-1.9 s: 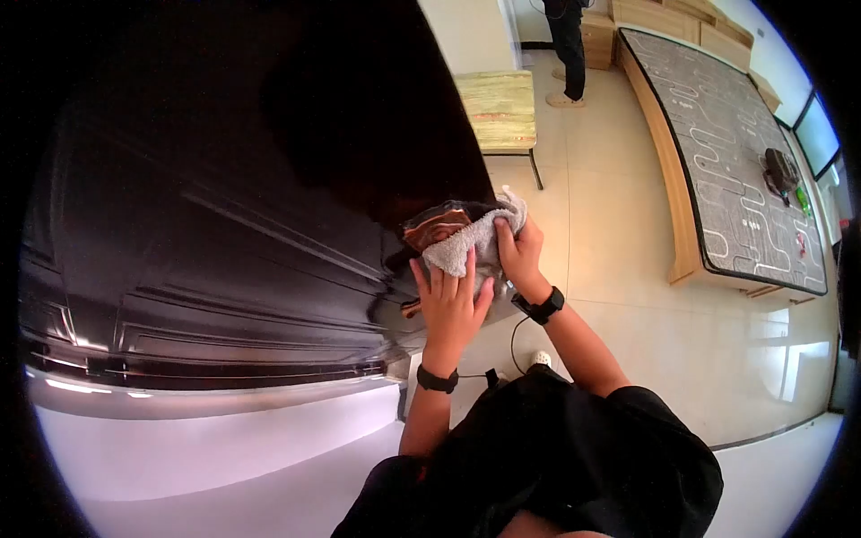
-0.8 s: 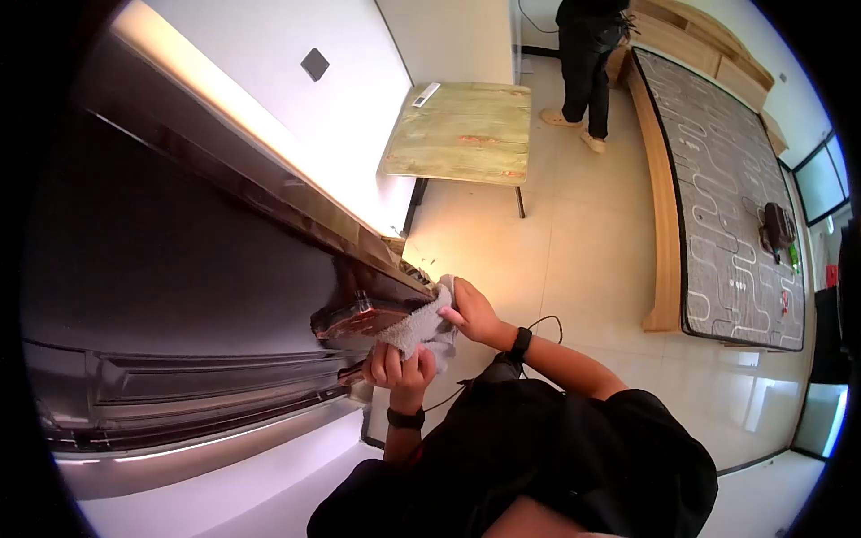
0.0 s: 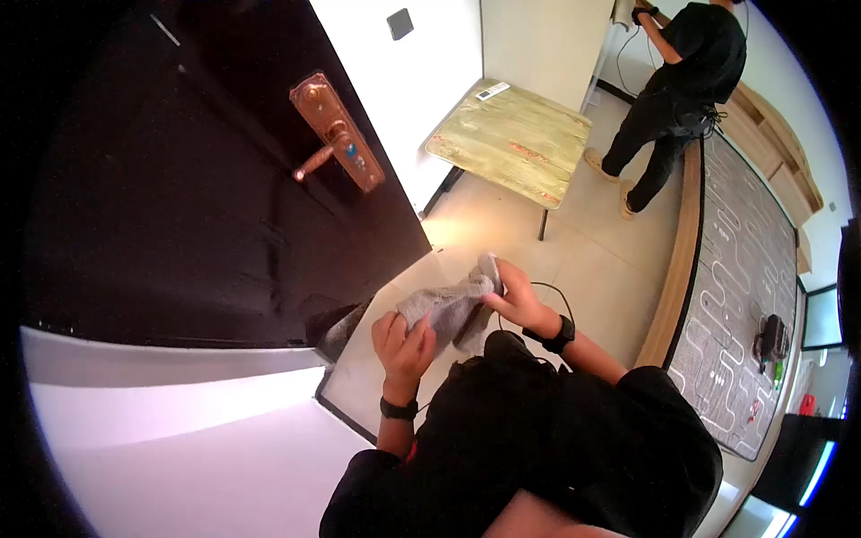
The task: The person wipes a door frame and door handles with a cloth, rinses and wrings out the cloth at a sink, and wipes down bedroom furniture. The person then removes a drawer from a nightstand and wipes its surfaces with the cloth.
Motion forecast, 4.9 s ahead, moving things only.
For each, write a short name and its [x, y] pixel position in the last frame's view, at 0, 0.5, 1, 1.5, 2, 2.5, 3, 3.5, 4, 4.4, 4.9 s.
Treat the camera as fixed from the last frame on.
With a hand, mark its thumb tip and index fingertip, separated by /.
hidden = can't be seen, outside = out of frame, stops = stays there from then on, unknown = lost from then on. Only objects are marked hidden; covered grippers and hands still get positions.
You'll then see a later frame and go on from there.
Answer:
grey cloth: [451, 307] [599, 350] [668, 457] [671, 523] [719, 508] [762, 519] [750, 519] [773, 493] [800, 460] [817, 423] [829, 369]
left hand: [426, 323]/[428, 313] [560, 389]/[572, 379] [637, 466]/[648, 463] [664, 513]/[667, 509] [720, 491]/[722, 486] [758, 514]/[756, 512] [765, 500]/[763, 498] [780, 473]/[779, 470] [802, 444]/[802, 441] [815, 415]/[814, 411] [822, 369]/[820, 362]
right hand: [480, 295]/[483, 272] [604, 363]/[618, 332] [692, 460]/[692, 448] [683, 524]/[685, 520] [719, 524]/[720, 520] unknown

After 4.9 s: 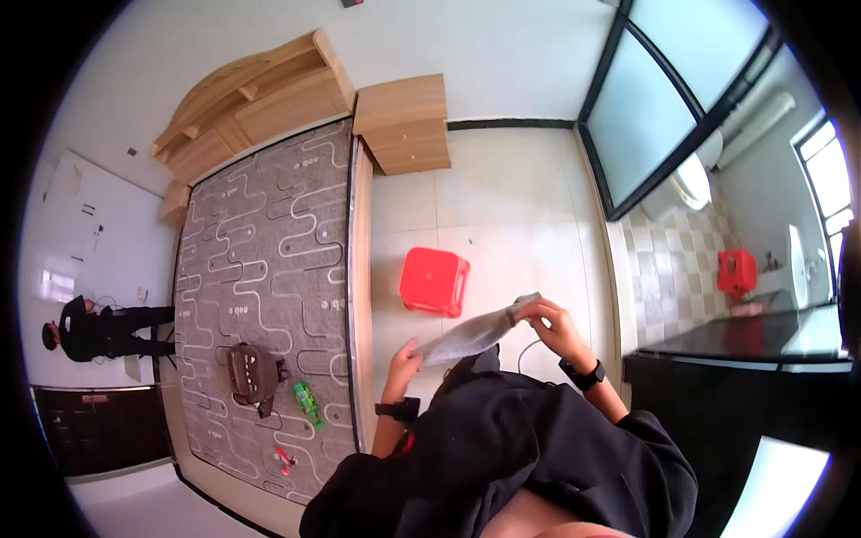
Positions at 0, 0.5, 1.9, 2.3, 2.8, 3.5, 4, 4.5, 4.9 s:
grey cloth: [471, 335] [477, 168] [331, 43] [290, 52] [284, 54] [285, 61] [282, 63] [282, 62] [297, 58]
left hand: [417, 354]/[413, 334] [424, 193]/[417, 189] [298, 73]/[300, 75] [282, 57]/[279, 54] [282, 58]/[275, 54] [278, 61]/[271, 59] [274, 61]/[266, 61] [276, 60]/[268, 60] [292, 61]/[288, 58]
right hand: [533, 317]/[520, 314] [523, 127]/[513, 124] [345, 9]/[343, 14] [294, 66]/[292, 55] [290, 68]/[286, 57] [289, 69]/[282, 57] [288, 70]/[282, 60] [285, 68]/[281, 57] [303, 65]/[297, 58]

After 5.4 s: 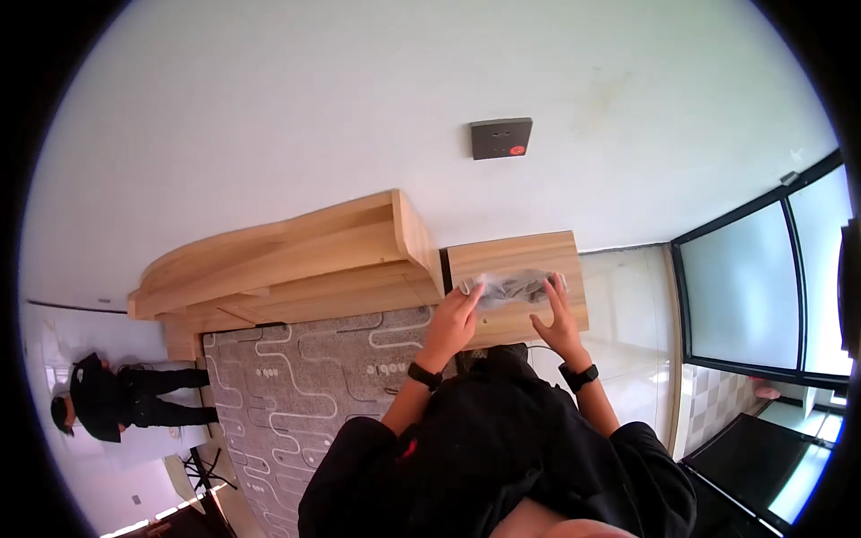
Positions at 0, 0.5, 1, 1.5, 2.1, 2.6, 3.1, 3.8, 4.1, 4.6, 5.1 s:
grey cloth: [511, 288] [443, 157] [401, 221] [354, 234] [338, 240] [289, 254] [299, 255] [472, 315] [535, 311] [510, 286] [526, 301]
left hand: [469, 304]/[479, 279] [446, 188]/[411, 149] [388, 242]/[336, 238] [382, 245]/[365, 231] [356, 255]/[334, 240] [292, 266]/[275, 255] [305, 258]/[282, 254] [445, 320]/[445, 323] [498, 342]/[500, 345] [490, 339]/[490, 336] [512, 325]/[498, 321]
right hand: [535, 312]/[544, 275] [477, 161]/[458, 140] [441, 196]/[437, 171] [363, 241]/[354, 226] [340, 254]/[330, 232] [287, 263]/[277, 249] [305, 255]/[299, 243] [500, 290]/[496, 287] [553, 270]/[543, 265] [546, 247]/[538, 246] [544, 275]/[543, 261]

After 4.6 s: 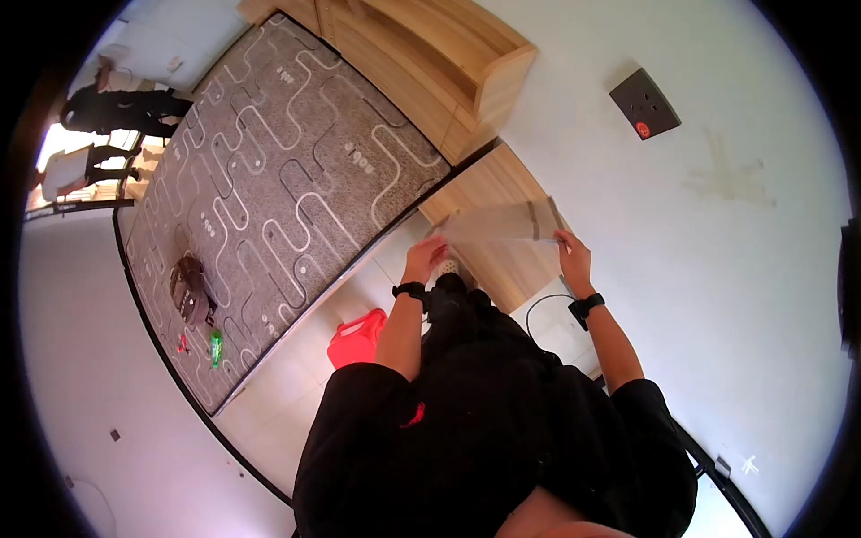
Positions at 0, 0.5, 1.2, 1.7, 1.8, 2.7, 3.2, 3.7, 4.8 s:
grey cloth: [500, 223] [494, 251] [476, 304] [450, 315] [436, 329] [312, 321] [257, 311] [254, 282] [308, 267]
left hand: [437, 236]/[440, 234] [464, 252]/[460, 237] [460, 305]/[455, 304] [451, 327]/[432, 293] [445, 322]/[433, 285] [303, 321]/[308, 310] [256, 312]/[261, 299] [254, 282]/[257, 278] [311, 286]/[309, 276]
right hand: [560, 238]/[557, 230] [529, 256]/[541, 247] [485, 301]/[483, 287] [461, 320]/[451, 308] [444, 325]/[431, 313] [320, 309]/[324, 306] [254, 294]/[261, 294] [254, 272]/[247, 259] [428, 257]/[432, 248]

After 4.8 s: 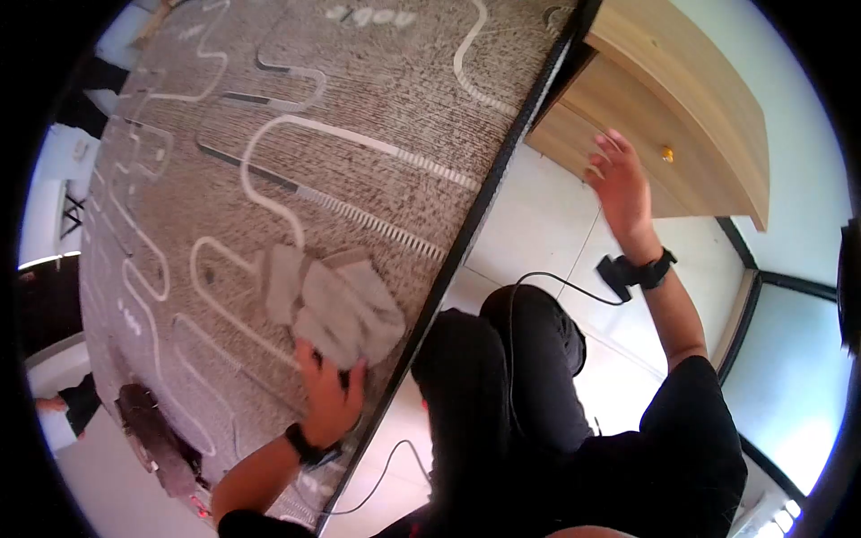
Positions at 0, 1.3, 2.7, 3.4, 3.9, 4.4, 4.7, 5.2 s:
grey cloth: [332, 304] [345, 323] stops
wooden drawer with yellow knob: [662, 151] [671, 190] [616, 485] [645, 482] [649, 428] outside hidden outside
left hand: [361, 356]/[345, 330] [617, 184]/[614, 168] [563, 463]/[582, 420] [560, 508]/[543, 505] [494, 494]/[463, 412] outside outside outside
right hand: [627, 153]/[618, 138] [654, 237]/[660, 222] [660, 456]/[674, 440] [710, 429]/[691, 419] [706, 417]/[700, 400] [785, 453]/[771, 451] unknown

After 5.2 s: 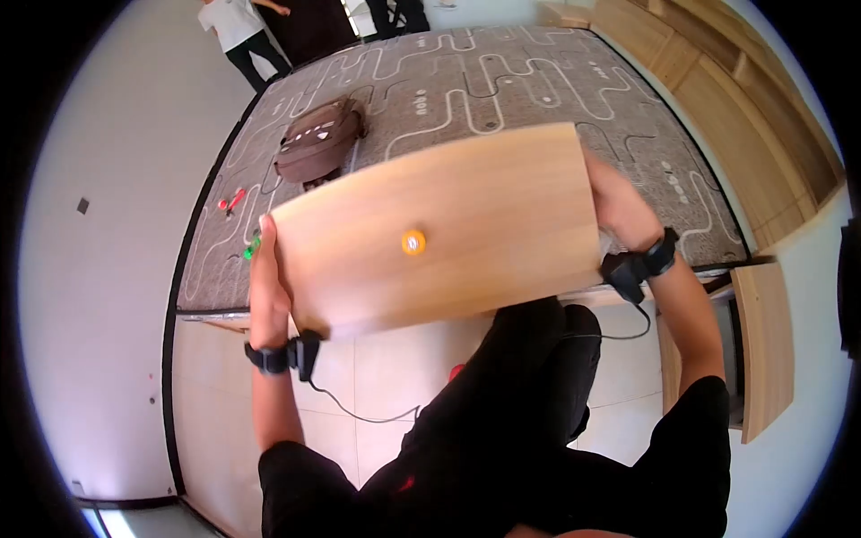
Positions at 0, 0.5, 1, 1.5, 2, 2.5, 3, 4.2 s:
grey cloth: [588, 230] [588, 230] [588, 230] [588, 230] [588, 230] [570, 225] [526, 242] [334, 198]
wooden drawer with yellow knob: [430, 231] [436, 177] [433, 184] [439, 191] [439, 191] [439, 191] [439, 191] [408, 172]
left hand: [273, 202]/[307, 196] [331, 142]/[335, 138] [188, 480]/[182, 472] [193, 518]/outside [415, 385]/[422, 381] [422, 344]/[429, 336] [474, 307]/[447, 245] [294, 222]/[271, 201]
right hand: [589, 117]/[554, 135] [565, 154]/[574, 129] [570, 183]/[567, 159] [588, 234]/[580, 210] [612, 246]/[613, 222] [579, 220]/[591, 215] [541, 255]/[544, 207] [351, 224]/[340, 193]

